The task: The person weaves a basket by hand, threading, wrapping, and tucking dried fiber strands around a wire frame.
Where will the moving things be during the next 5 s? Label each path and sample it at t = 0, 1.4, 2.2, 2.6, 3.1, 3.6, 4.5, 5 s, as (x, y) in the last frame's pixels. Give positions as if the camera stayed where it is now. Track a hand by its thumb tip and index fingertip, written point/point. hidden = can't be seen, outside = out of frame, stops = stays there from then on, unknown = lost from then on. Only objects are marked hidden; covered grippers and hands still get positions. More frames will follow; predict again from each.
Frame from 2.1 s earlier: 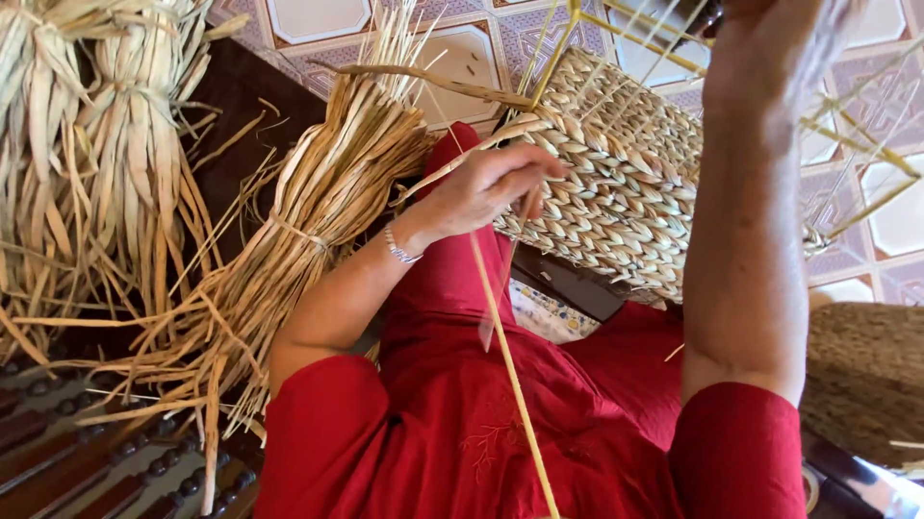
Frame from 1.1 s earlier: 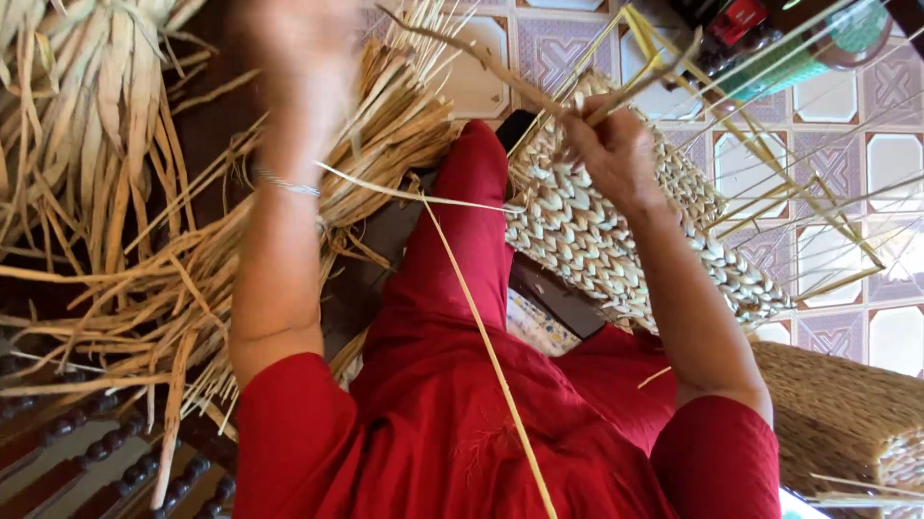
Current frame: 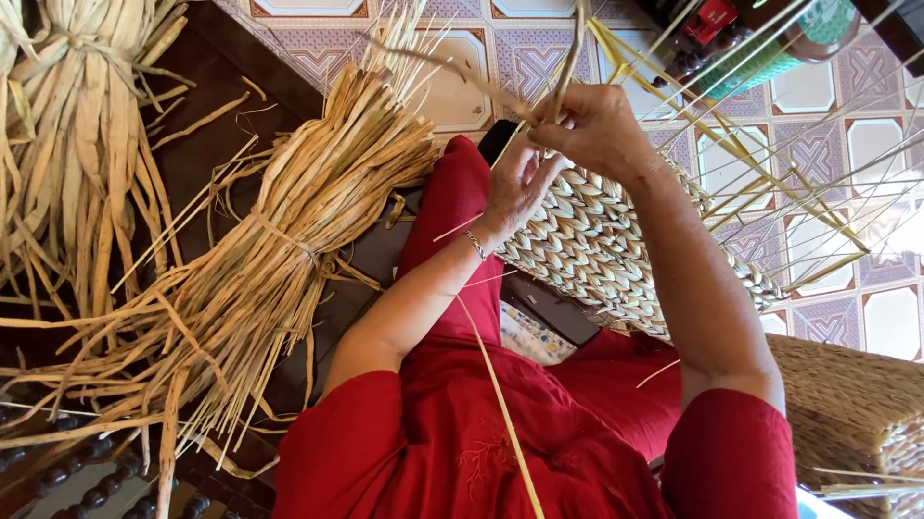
woven basket with yellow wire frame: (635, 216) (656, 206) (672, 201) (668, 203) (696, 217) (707, 222) (721, 227) (732, 239)
crooked brown fiber strand: (455, 69) (558, 110) (501, 256) (482, 256) (502, 273) (656, 65) (696, 62) hidden
short tan fiber strand: (570, 61) (689, 296) (659, 69) (621, 115) (570, 221) (577, 203) (612, 217) (616, 225)
left hand: (561, 158)/(550, 144) (559, 128)/(555, 124) (575, 115)/(582, 134) (567, 114)/(575, 136) (574, 132)/(576, 122) (623, 115)/(614, 98) (621, 139)/(637, 115) (621, 164)/(636, 161)
right hand: (535, 135)/(535, 121) (593, 150)/(605, 141) (624, 117)/(656, 99) (597, 161)/(609, 139) (585, 197)/(584, 198) (604, 173)/(622, 144) (649, 194)/(658, 202) (646, 208)/(654, 214)

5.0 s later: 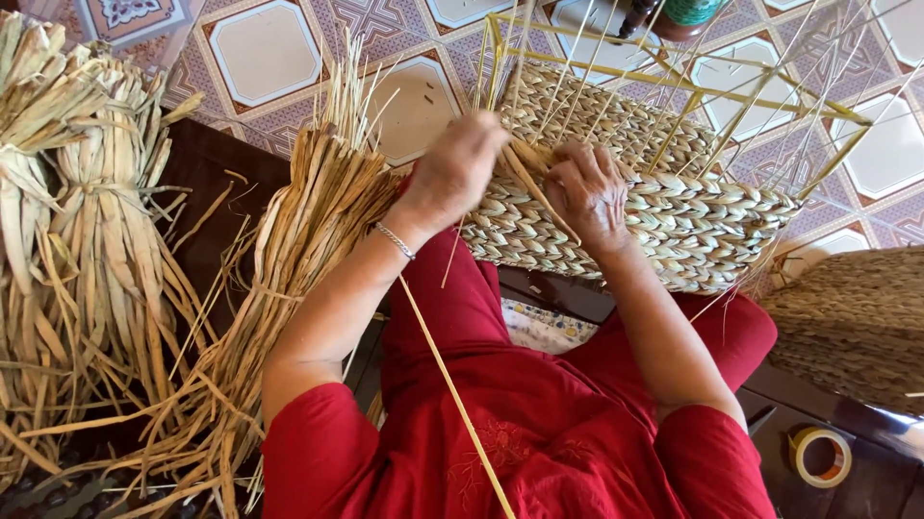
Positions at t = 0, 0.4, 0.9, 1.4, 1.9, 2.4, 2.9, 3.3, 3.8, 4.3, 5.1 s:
woven basket with yellow wire frame: (635, 170) (635, 170) (644, 166) (649, 166) (651, 171) (651, 177) (636, 174) (648, 172) (636, 171) (586, 180) (630, 170)
short tan fiber strand: (537, 195) (539, 190) (541, 184) (544, 177) (576, 237) stops
long tan fiber strand: hidden hidden hidden hidden hidden hidden hidden hidden hidden (292, 163) (561, 178)
left hand: (497, 141)/(502, 135) (525, 137)/(521, 122) (540, 153)/(545, 137) (535, 151)/(535, 134) (550, 124)/(549, 121) (550, 119)/(549, 115) (538, 116)/(541, 113) (538, 131)/(533, 124) (536, 113)/(529, 103) (309, 179)/(288, 161) (499, 160)/(497, 158)
right hand: (551, 170)/(557, 173) (540, 145)/(543, 126) (551, 159)/(553, 147) (560, 142)/(588, 152) (772, 221)/(817, 214) (732, 260)/(770, 258) (720, 266)/(763, 270) (620, 178)/(639, 155) (576, 169)/(582, 184) (582, 174)/(598, 194) (648, 135)/(609, 142)

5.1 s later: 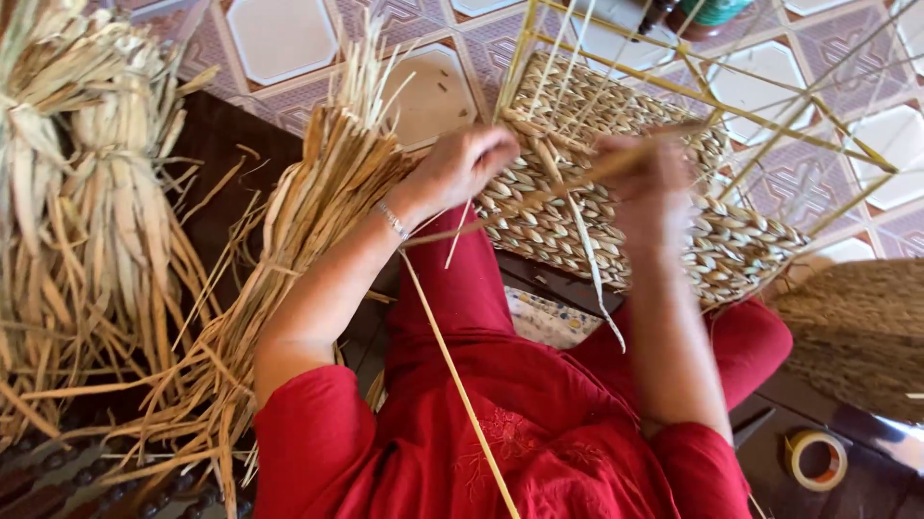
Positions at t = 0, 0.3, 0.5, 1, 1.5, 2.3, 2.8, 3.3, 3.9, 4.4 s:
woven basket with yellow wire frame: (650, 176) (664, 171) (665, 170) (682, 178) (682, 180) (677, 177) (679, 179) (685, 186) (672, 177) (679, 182)
long tan fiber strand: (577, 180) (721, 216) (845, 248) (722, 201) (721, 232) (650, 172) (668, 191) (635, 228) (615, 184) (616, 166)
left hand: (516, 158)/(514, 156) (566, 120)/(564, 111) (563, 125)/(554, 129) (559, 139)/(566, 138) (579, 121)/(584, 125) (611, 177)/(585, 157) (596, 155)/(605, 135) (590, 150)/(585, 145) (597, 125)/(603, 121) (589, 165)/(621, 149)
right hand: (670, 140)/(630, 145) outside (715, 171)/(728, 173) (585, 142)/(612, 152) (610, 202)/(619, 195) (678, 169)/(673, 187) (692, 193)/(665, 201) (634, 165)/(640, 164) (620, 187)/(641, 179) (645, 175)/(640, 172)

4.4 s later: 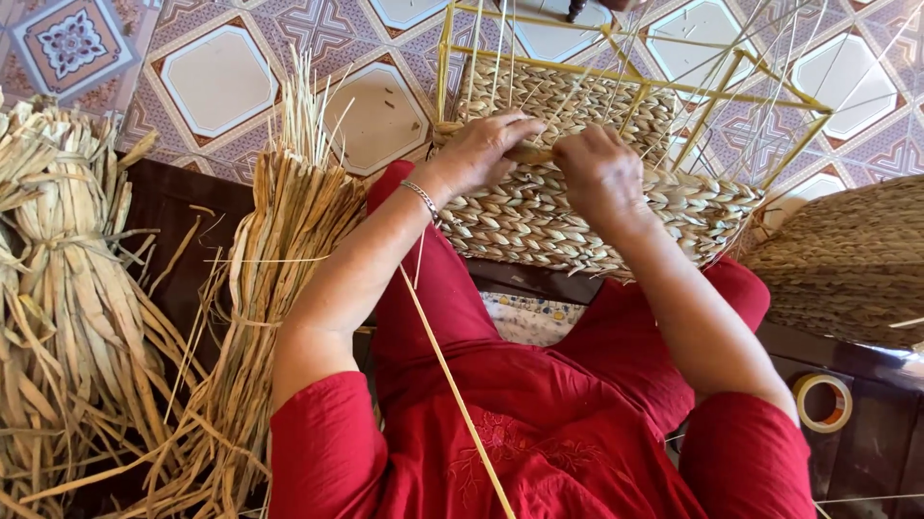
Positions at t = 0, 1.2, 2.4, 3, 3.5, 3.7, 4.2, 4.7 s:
long tan fiber strand: (537, 153) (571, 213) (574, 147) (585, 202) (583, 169) (596, 165) (682, 139) (601, 157)
left hand: (514, 157)/(538, 135) (527, 117)/(524, 104) (562, 164)/(540, 152) (530, 129)/(533, 134) (562, 121)/(569, 112) (566, 128)/(558, 137) (578, 177)/(563, 156) (553, 148)/(551, 145)
right hand: (564, 156)/(559, 154) (557, 163)/(568, 161) (602, 150)/(619, 158) (566, 152)/(594, 145) (588, 173)/(595, 172) (616, 168)/(631, 178) (635, 139)/(659, 143) (593, 152)/(612, 159)

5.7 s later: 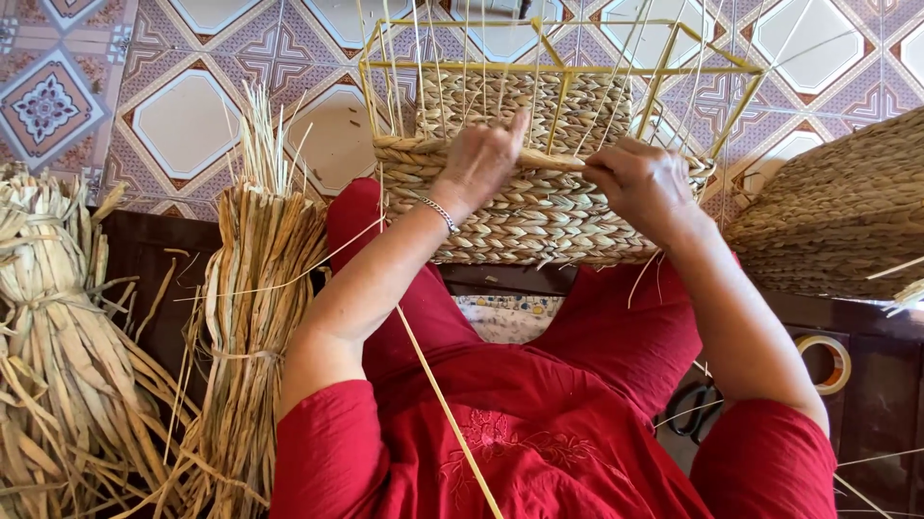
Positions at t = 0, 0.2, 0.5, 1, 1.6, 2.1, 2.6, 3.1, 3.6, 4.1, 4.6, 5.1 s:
woven basket with yellow wire frame: (541, 153) (540, 151) (536, 153) (544, 152) (532, 153) (532, 150) (518, 172) (505, 181) (503, 174) (502, 159) (510, 152) (526, 163)
thin pale stick: (446, 412) (446, 412) (446, 412) (446, 412) (446, 412) (391, 474) (424, 329) (357, 329) (317, 389) (317, 389) (317, 389) hidden
long tan fiber strand: (556, 161) (551, 146) (558, 145) (573, 211) (558, 197) stops
long golden fiber strand: hidden hidden hidden hidden hidden hidden hidden hidden hidden (208, 293) (354, 250) (601, 177)
left hand: (510, 121)/(518, 113) (509, 154)/(528, 140) (538, 174)/(518, 161) (529, 143)/(529, 135) (384, 180)/(388, 179) (330, 407)/(349, 396) (398, 339)/(408, 329) (327, 425)/(330, 420) (304, 382)/(304, 389) (223, 289)/(225, 292) (148, 235)/(152, 237) (529, 215)/(526, 210)
right hand: (586, 170)/(595, 168) (595, 139)/(597, 145) (592, 145)/(604, 153) (555, 143)/(583, 141) (570, 156)/(600, 166) (592, 158)/(608, 161) (584, 147)/(596, 152) (575, 148)/(592, 151) (580, 149)/(583, 151) (583, 150)/(601, 152) (587, 144)/(603, 149) (639, 160)/(622, 147)

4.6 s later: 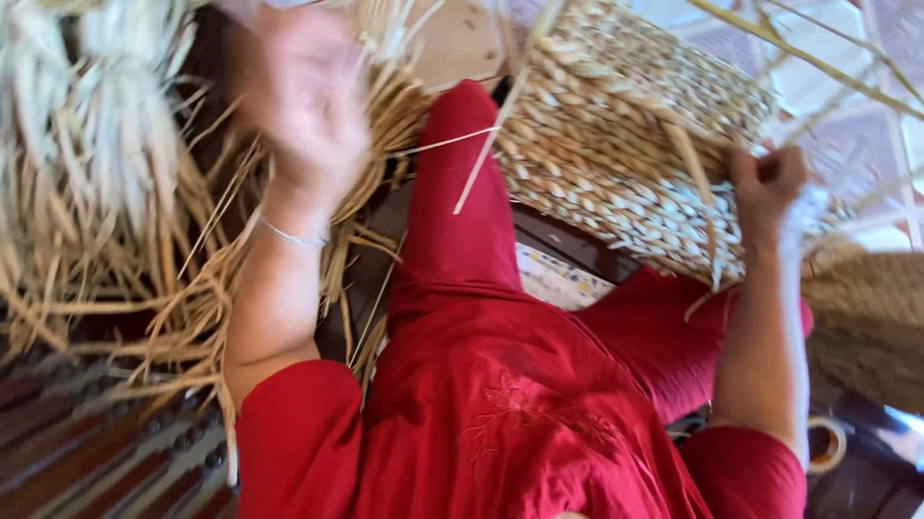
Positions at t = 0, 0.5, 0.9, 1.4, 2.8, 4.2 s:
woven basket with yellow wire frame: (657, 137) (706, 154) (711, 144) (730, 144) (704, 139) (698, 140)
long golden fiber strand: (471, 168) (785, 202) (919, 339) (840, 242) (816, 273) (817, 132)
left hand: (331, 58)/(332, 62) (680, 209)/(678, 203) (689, 128)/(706, 109) (674, 143)/(696, 125) (688, 108)/(696, 105) (719, 117)/(681, 133)
right hand: (745, 163)/(758, 175) (846, 201)/(828, 180) outside (704, 139)/(726, 149) (748, 114)/(739, 95) (819, 186)/(800, 187)

